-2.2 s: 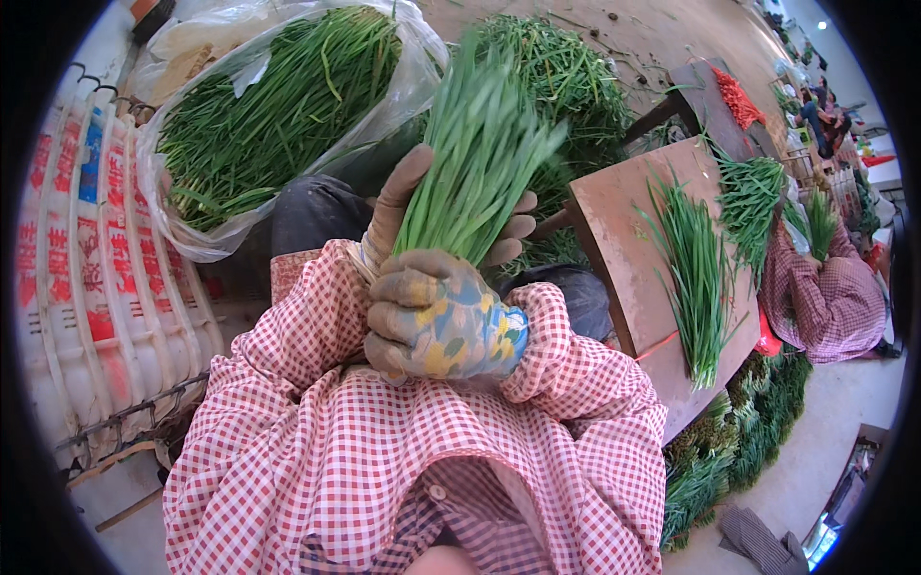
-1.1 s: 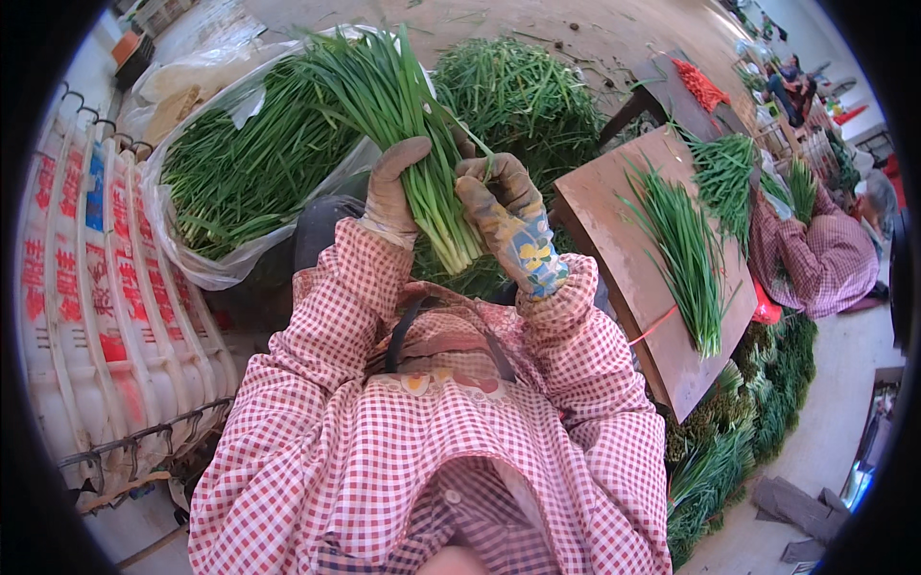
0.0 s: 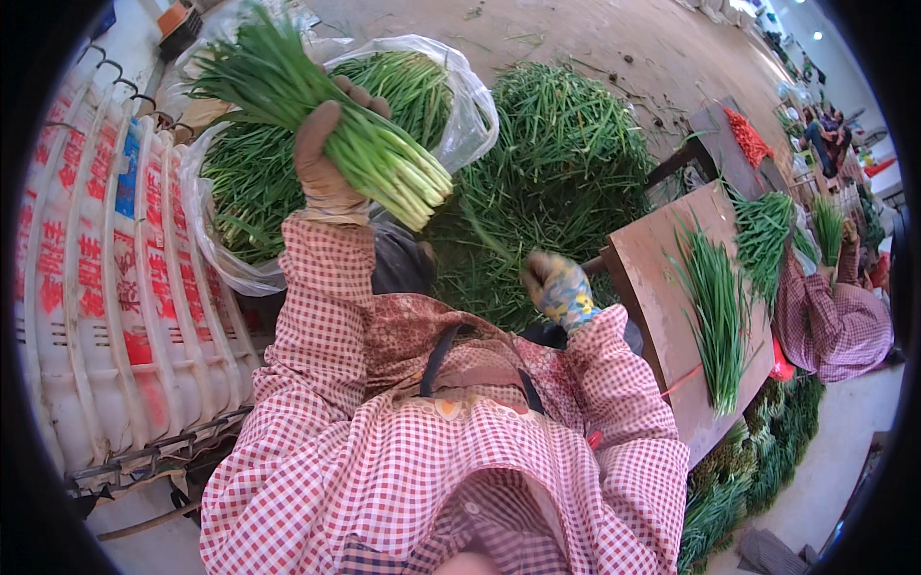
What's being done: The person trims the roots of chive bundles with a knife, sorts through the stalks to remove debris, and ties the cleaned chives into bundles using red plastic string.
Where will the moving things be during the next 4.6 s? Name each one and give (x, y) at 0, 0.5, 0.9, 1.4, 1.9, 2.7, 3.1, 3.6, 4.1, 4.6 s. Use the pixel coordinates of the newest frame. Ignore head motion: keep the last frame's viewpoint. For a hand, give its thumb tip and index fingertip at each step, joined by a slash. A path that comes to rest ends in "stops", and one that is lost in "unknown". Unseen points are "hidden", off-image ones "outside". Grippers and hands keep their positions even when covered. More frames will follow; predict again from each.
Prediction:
bunch of cleaned chives: (328, 122) (537, 169) (687, 329) (686, 328) (690, 317) (697, 297) (694, 310) (690, 301) (691, 296) (686, 287)
single chive leaf: hidden (753, 356) (753, 356) (753, 356) (753, 356) (753, 356) (753, 356) (747, 336) (746, 343) hidden
left hand: (341, 112)/(336, 75) (567, 202)/(574, 166) (685, 273)/(693, 273) (683, 299)/(679, 272) (685, 281)/(678, 262) (683, 379)/(732, 360) (674, 378)/(720, 354) (677, 382)/(718, 356) (679, 385)/(717, 359) (678, 383)/(711, 359)
right hand: (529, 285)/(531, 279) (552, 300)/(589, 254) (697, 396)/(704, 385) (673, 416)/(714, 387) (677, 394)/(723, 355) (679, 380)/(717, 353) (728, 357)/(734, 369) (720, 360)/(723, 361) (723, 359)/(724, 360) (681, 389)/(725, 349)

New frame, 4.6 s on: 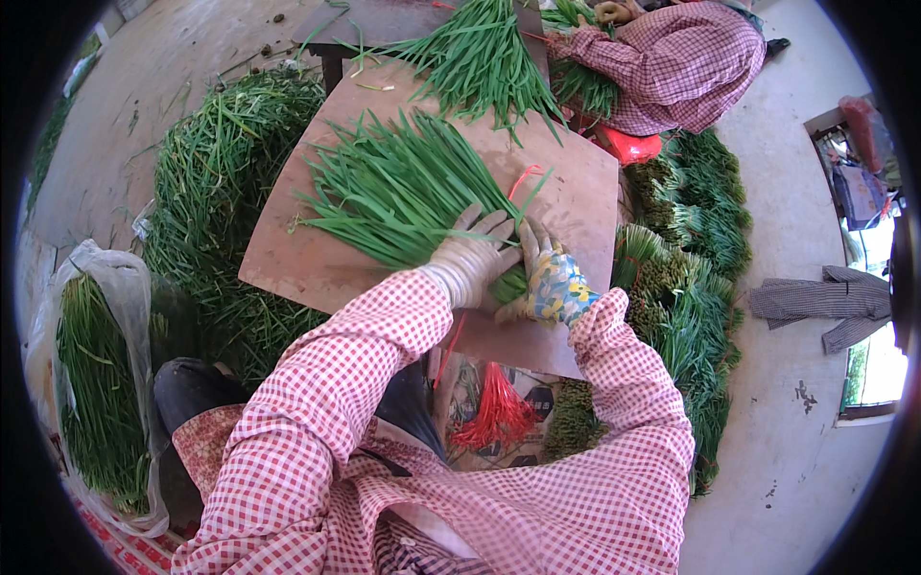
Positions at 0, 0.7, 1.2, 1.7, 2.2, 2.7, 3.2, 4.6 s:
bunch of cleaned chives: (410, 204) (423, 182) (458, 182) (459, 186) stops
bunch of untrimmed chives: hidden hidden hidden hidden (96, 346) (106, 371) (125, 363) (148, 373)
left hand: (493, 309)/(517, 244) (443, 320)/(454, 292) (249, 300)/(228, 265) (101, 333)/(62, 316) (105, 347)/(71, 333) (135, 387)/(107, 351) (138, 352)/(108, 306) (137, 377)/(140, 365)
right hand: (503, 312)/(525, 219) (494, 264)/(508, 184) (524, 261)/(537, 186) (224, 250)/(205, 201) (109, 337)/(118, 289) (107, 316)/(116, 287) (130, 299)/(129, 294) (127, 309)/(127, 289)

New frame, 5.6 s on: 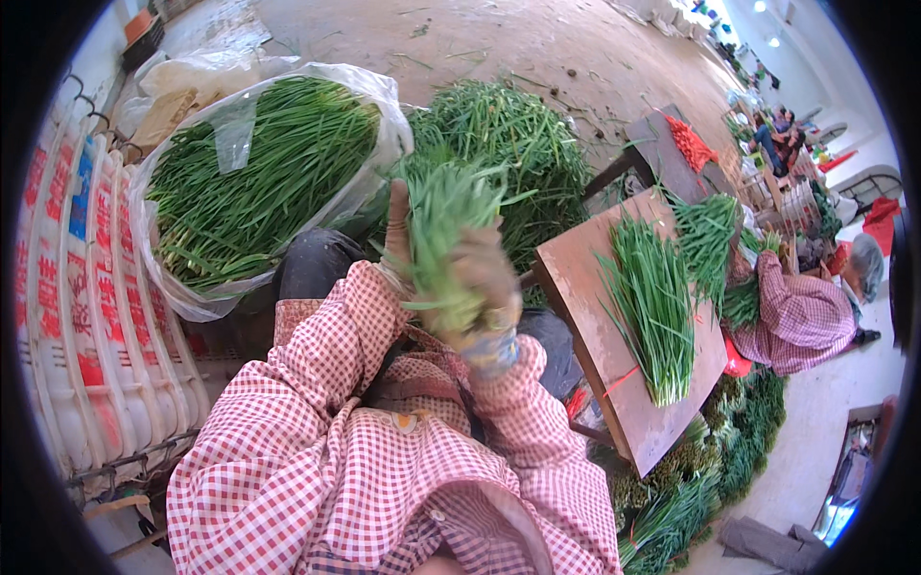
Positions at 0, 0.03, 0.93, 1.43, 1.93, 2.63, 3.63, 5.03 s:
bunch of untrimmed chives: (449, 237) (435, 228) (662, 163) (552, 83) (576, 124) (609, 135) (645, 128) (383, 320)
left hand: (393, 183)/(473, 178) (389, 184)/(464, 182) (621, 245)/(643, 229) (518, 229)/(528, 200) (438, 242)/(444, 233) (506, 213)/(511, 218) (459, 223)/(477, 245) (375, 376)/(392, 337)
right hand: (434, 302)/(473, 253) (419, 324)/(438, 267) (617, 186)/(636, 159) (522, 127)/(554, 101) (621, 50)/(619, 37) (654, 89)/(649, 79) (562, 133)/(584, 116) (419, 329)/(415, 309)

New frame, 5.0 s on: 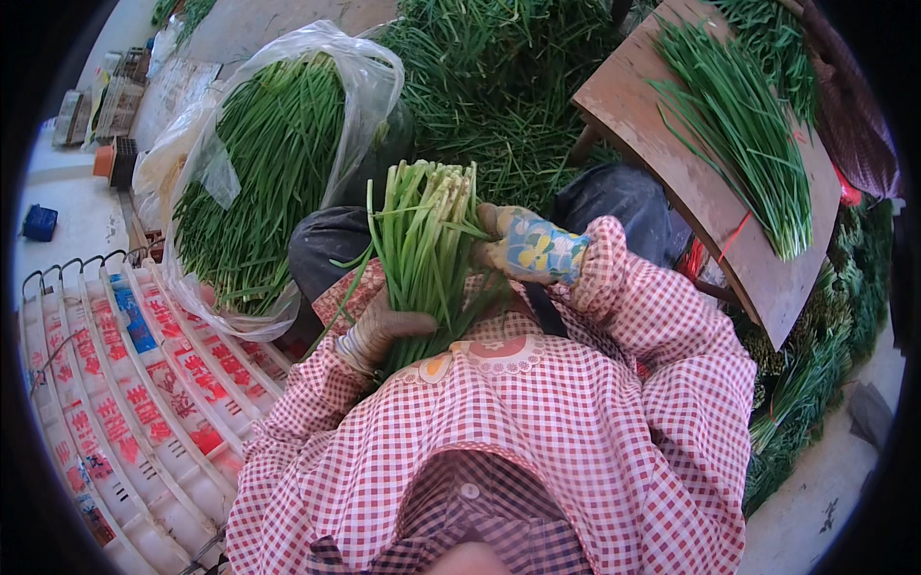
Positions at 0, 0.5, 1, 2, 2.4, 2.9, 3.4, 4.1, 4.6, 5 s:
bunch of untrimmed chives: (427, 259) (432, 255) (437, 256) (456, 257) (457, 262) (459, 275) (432, 264) (411, 277) (406, 277) (416, 276)
handful of chive scraps: hidden (535, 81) (463, 161) (481, 190) (479, 189) (449, 218) (524, 150) (541, 71) (456, 209) (467, 208)
left hand: (432, 327)/(446, 270) (453, 323)/(440, 265) (442, 310)/(439, 262) (466, 320)/(439, 253) (464, 318)/(439, 255) (468, 317)/(448, 257) (424, 330)/(434, 267) (391, 316)/(417, 293) (390, 318)/(414, 286) (402, 308)/(421, 286)
right hand: (471, 251)/(464, 228) (529, 103)/(523, 88) (490, 171)/(476, 153) (472, 212)/(455, 197) (475, 199)/(462, 196) (466, 235)/(463, 219) (522, 156)/(514, 146) (516, 62)/(493, 73) (443, 234)/(435, 214) (472, 225)/(460, 216)

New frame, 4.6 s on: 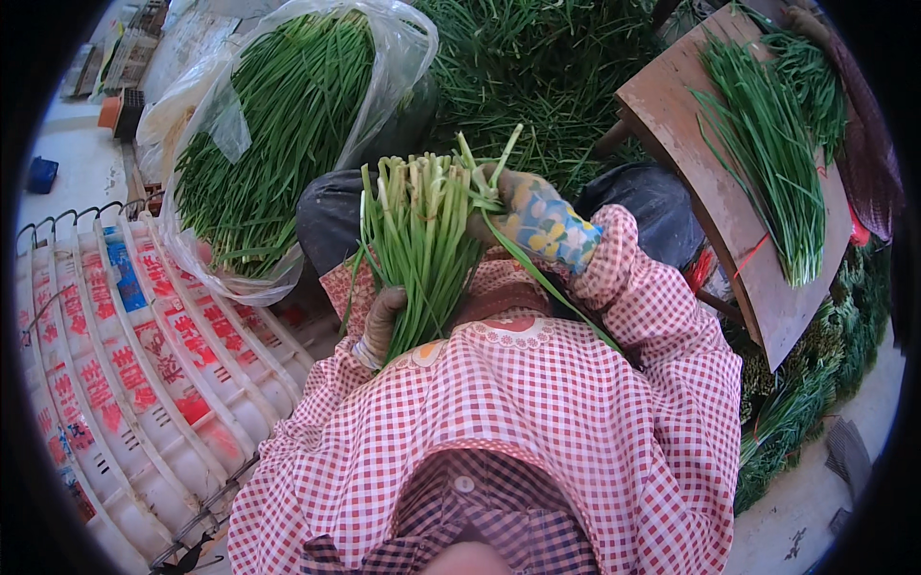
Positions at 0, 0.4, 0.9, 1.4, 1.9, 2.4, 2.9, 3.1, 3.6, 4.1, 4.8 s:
bunch of untrimmed chives: (423, 252) (432, 251) (425, 243) (435, 239) (436, 247) (428, 244) (444, 240) (447, 236) (451, 239) (449, 240) (432, 250)
handful of chive scraps: (486, 187) (494, 187) (547, 123) (547, 94) (476, 167) (471, 195) (495, 201) (501, 140) hidden hidden hidden
left hand: (403, 294)/(430, 262) (414, 284)/(436, 263) (411, 278)/(419, 251) (416, 275)/(426, 250) (412, 275)/(433, 251) (418, 280)/(426, 241) (427, 268)/(442, 248) (431, 277)/(438, 251) (436, 266)/(443, 247) (437, 301)/(434, 255) (414, 313)/(416, 269)
right hand: (470, 211)/(462, 189) (497, 206)/(485, 195) (527, 148)/(518, 140) (524, 116)/(517, 107) (475, 204)/(470, 181) (491, 222)/(499, 210) (507, 217)/(507, 215) (509, 146)/(505, 139) (466, 205)/(460, 190) (499, 124)/(501, 110) (512, 85)/(513, 74)

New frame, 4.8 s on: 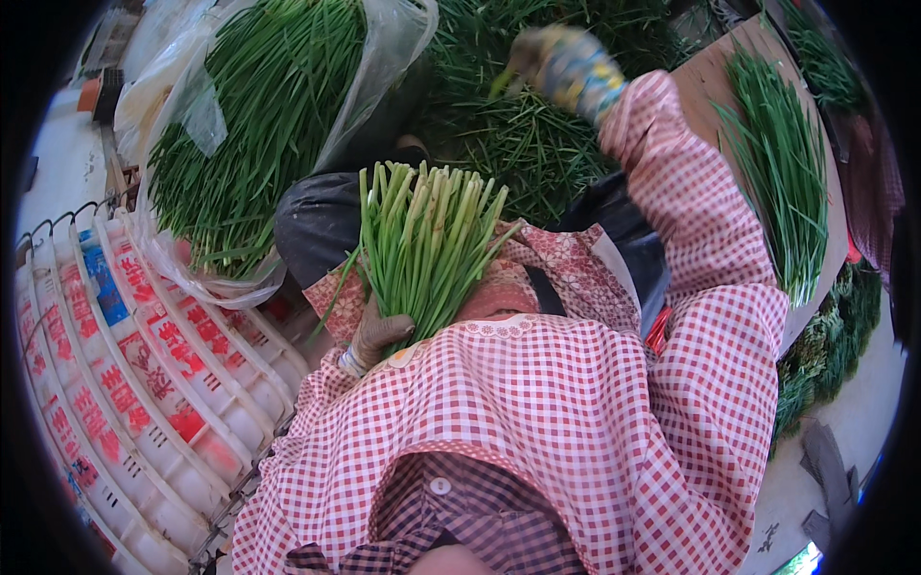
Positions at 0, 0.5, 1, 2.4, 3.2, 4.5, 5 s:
bunch of untrimmed chives: (424, 252) (414, 249) (413, 251) (404, 249) (412, 245) (423, 239) (454, 238)
left hand: (407, 322)/(407, 269) (392, 319)/(415, 265) (395, 321)/(413, 267) (369, 312)/(403, 271) (382, 314)/(414, 271) (434, 306)/(411, 242) (456, 313)/(436, 248)
right hand: (521, 76)/(521, 63) (501, 203)/(490, 163) (450, 210)/(449, 191) (456, 226)/(433, 193) (468, 197)/(469, 202) (451, 188)/(455, 147) (471, 128)/(462, 114)

